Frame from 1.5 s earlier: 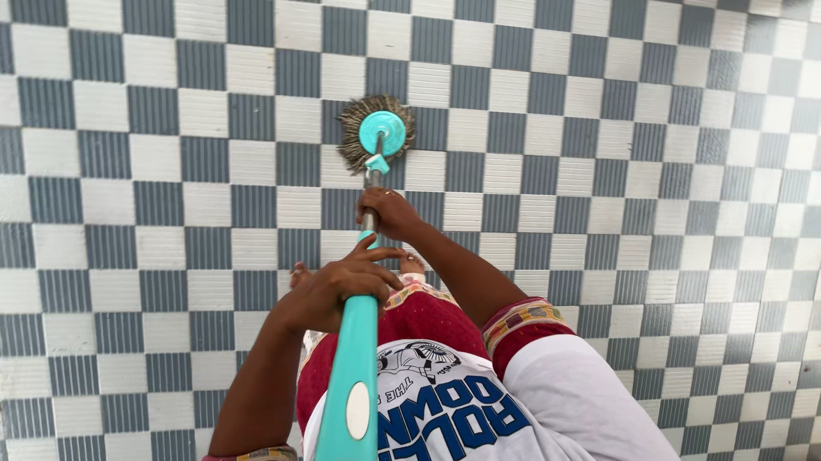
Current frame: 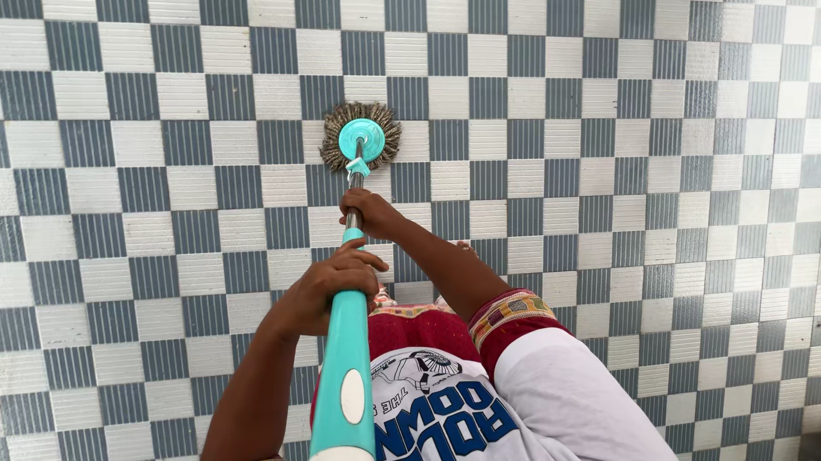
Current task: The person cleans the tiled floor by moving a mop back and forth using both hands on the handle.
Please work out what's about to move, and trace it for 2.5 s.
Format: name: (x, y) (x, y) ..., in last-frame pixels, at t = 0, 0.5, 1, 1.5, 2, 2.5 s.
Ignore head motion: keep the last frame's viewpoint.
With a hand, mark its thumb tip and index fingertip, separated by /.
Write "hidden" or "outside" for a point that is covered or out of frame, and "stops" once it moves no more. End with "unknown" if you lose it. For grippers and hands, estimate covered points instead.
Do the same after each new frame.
turquoise spin mop: (353, 234) (472, 213) (556, 207) (520, 187) (550, 182) (653, 170)
left hand: (372, 317)/(371, 302) (505, 284)/(512, 271) (597, 272)/(602, 257) (542, 258)/(560, 236) (577, 244)/(585, 229) (699, 218)/(706, 203)
right hand: (341, 222)/(347, 214) (444, 203)/(450, 195) (523, 187)/(528, 181) (482, 193)/(490, 169) (509, 182)/(525, 180) (605, 166)/(611, 169)

